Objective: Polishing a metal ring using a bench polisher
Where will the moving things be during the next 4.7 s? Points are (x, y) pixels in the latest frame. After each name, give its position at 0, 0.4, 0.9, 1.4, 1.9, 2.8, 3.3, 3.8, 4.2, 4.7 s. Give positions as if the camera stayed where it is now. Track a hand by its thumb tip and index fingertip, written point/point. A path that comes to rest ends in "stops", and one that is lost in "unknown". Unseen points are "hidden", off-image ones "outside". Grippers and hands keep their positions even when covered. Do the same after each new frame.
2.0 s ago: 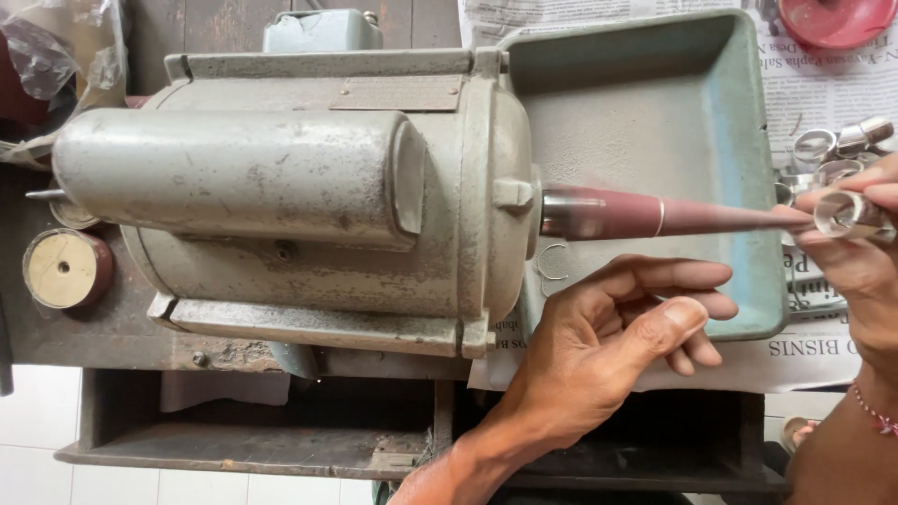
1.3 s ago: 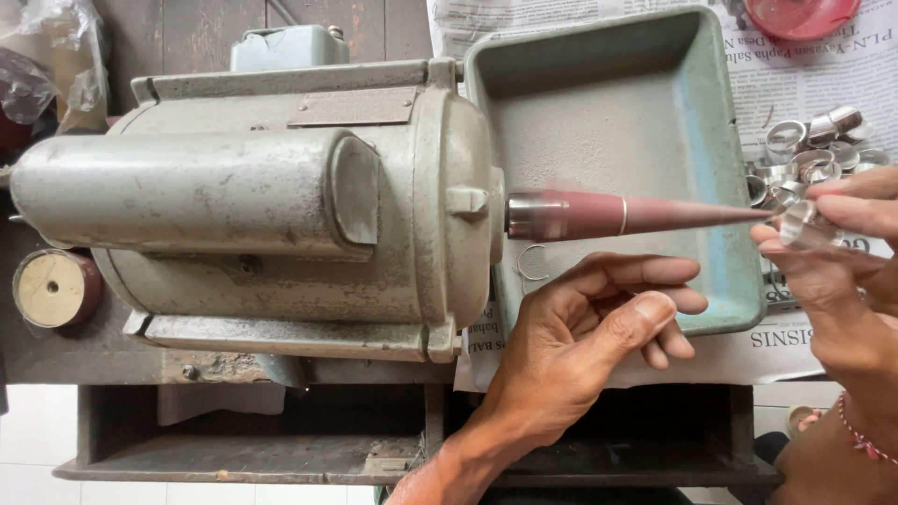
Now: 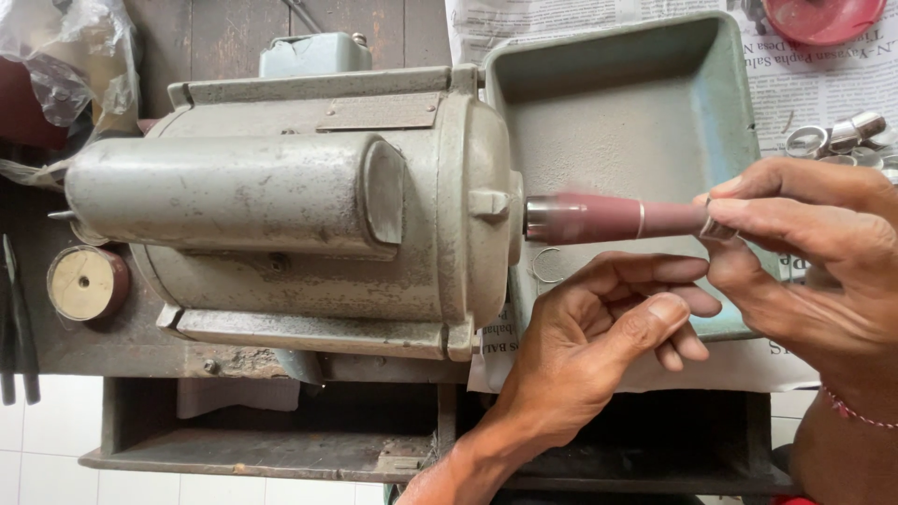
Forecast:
wide silver ring: (711, 220) (705, 218) (841, 229) (807, 229) (770, 228) (721, 219) (713, 216) (729, 222) (712, 218) (710, 222)
right hand: (711, 215)/(721, 206) (705, 216)/(716, 211) (816, 227)/(854, 193) (789, 230)/(827, 202) (749, 238)/(770, 199) (704, 238)/(717, 190) (696, 233)/(723, 193) (704, 244)/(722, 196) (693, 240)/(719, 196) (690, 244)/(716, 197)

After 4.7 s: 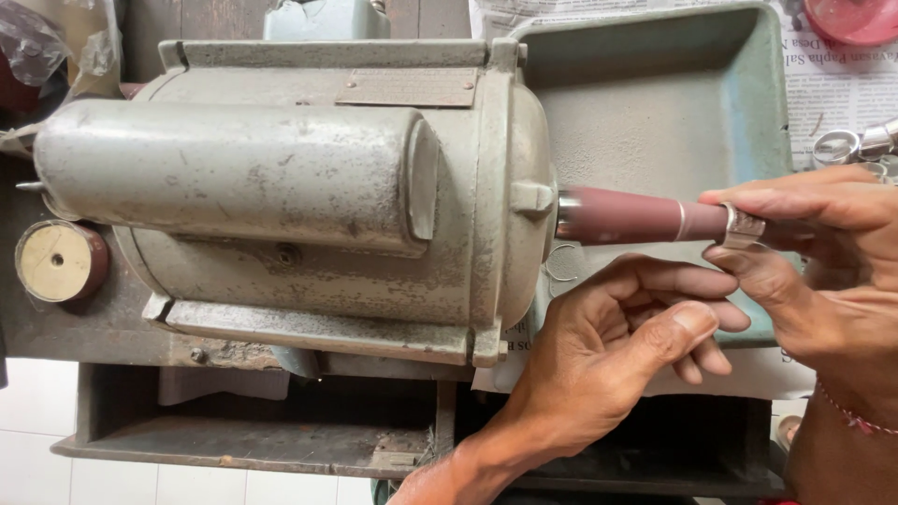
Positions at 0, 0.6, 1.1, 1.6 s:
wide silver ring: (741, 227) (851, 232) (837, 247) (831, 241)
right hand: (717, 249)/(750, 201) (820, 256)/(874, 202) (807, 255)/(859, 219) (808, 257)/(854, 216)

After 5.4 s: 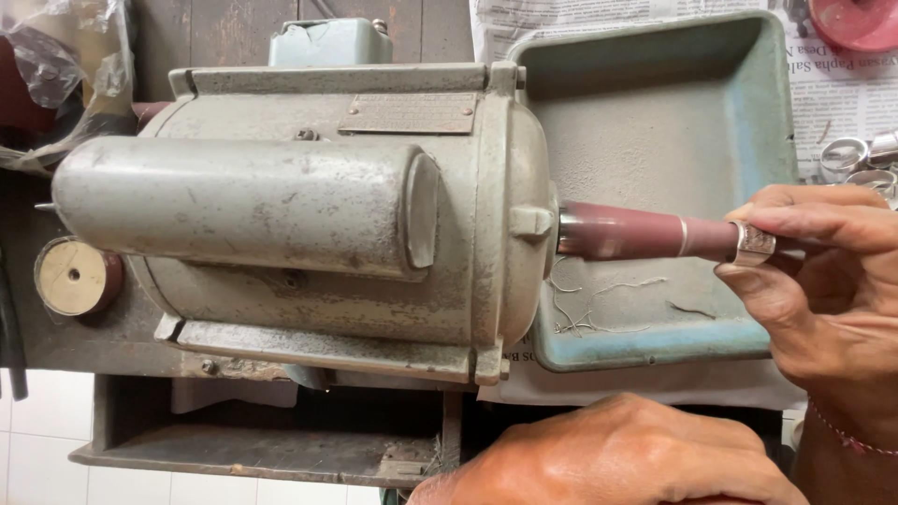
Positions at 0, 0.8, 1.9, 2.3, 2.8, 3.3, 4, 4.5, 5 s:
wide silver ring: (754, 244) (772, 242) (833, 237) (812, 245) (774, 243) (819, 247) (805, 239) (779, 245) (780, 237)
left hand: outside outside outside/(789, 496) (777, 504)/(786, 498) (777, 504)/(785, 496) outside/(792, 495) (777, 490)/(784, 479) stops
right hand: (728, 262)/(765, 220) (747, 259)/(780, 213) (824, 256)/(845, 209) (788, 265)/(828, 217) (743, 258)/(770, 220) (788, 260)/(828, 217) (780, 260)/(835, 208) (765, 264)/(780, 215) (758, 257)/(783, 210)

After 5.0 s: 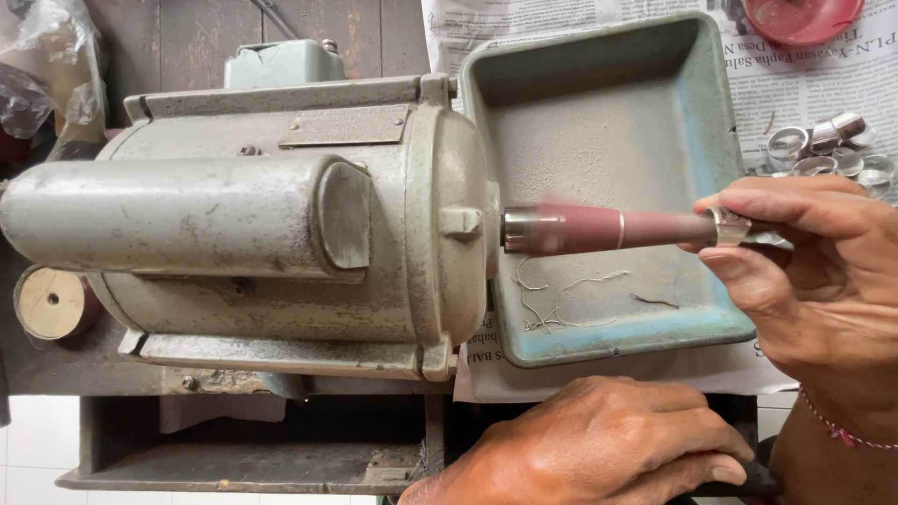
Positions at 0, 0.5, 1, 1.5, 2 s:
wide silver ring: (730, 227) (713, 233) (692, 227) stops
right hand: (710, 247)/(731, 201) (694, 249)/(701, 211) (668, 243)/(694, 194) (660, 248)/(688, 200) (664, 244)/(702, 203)

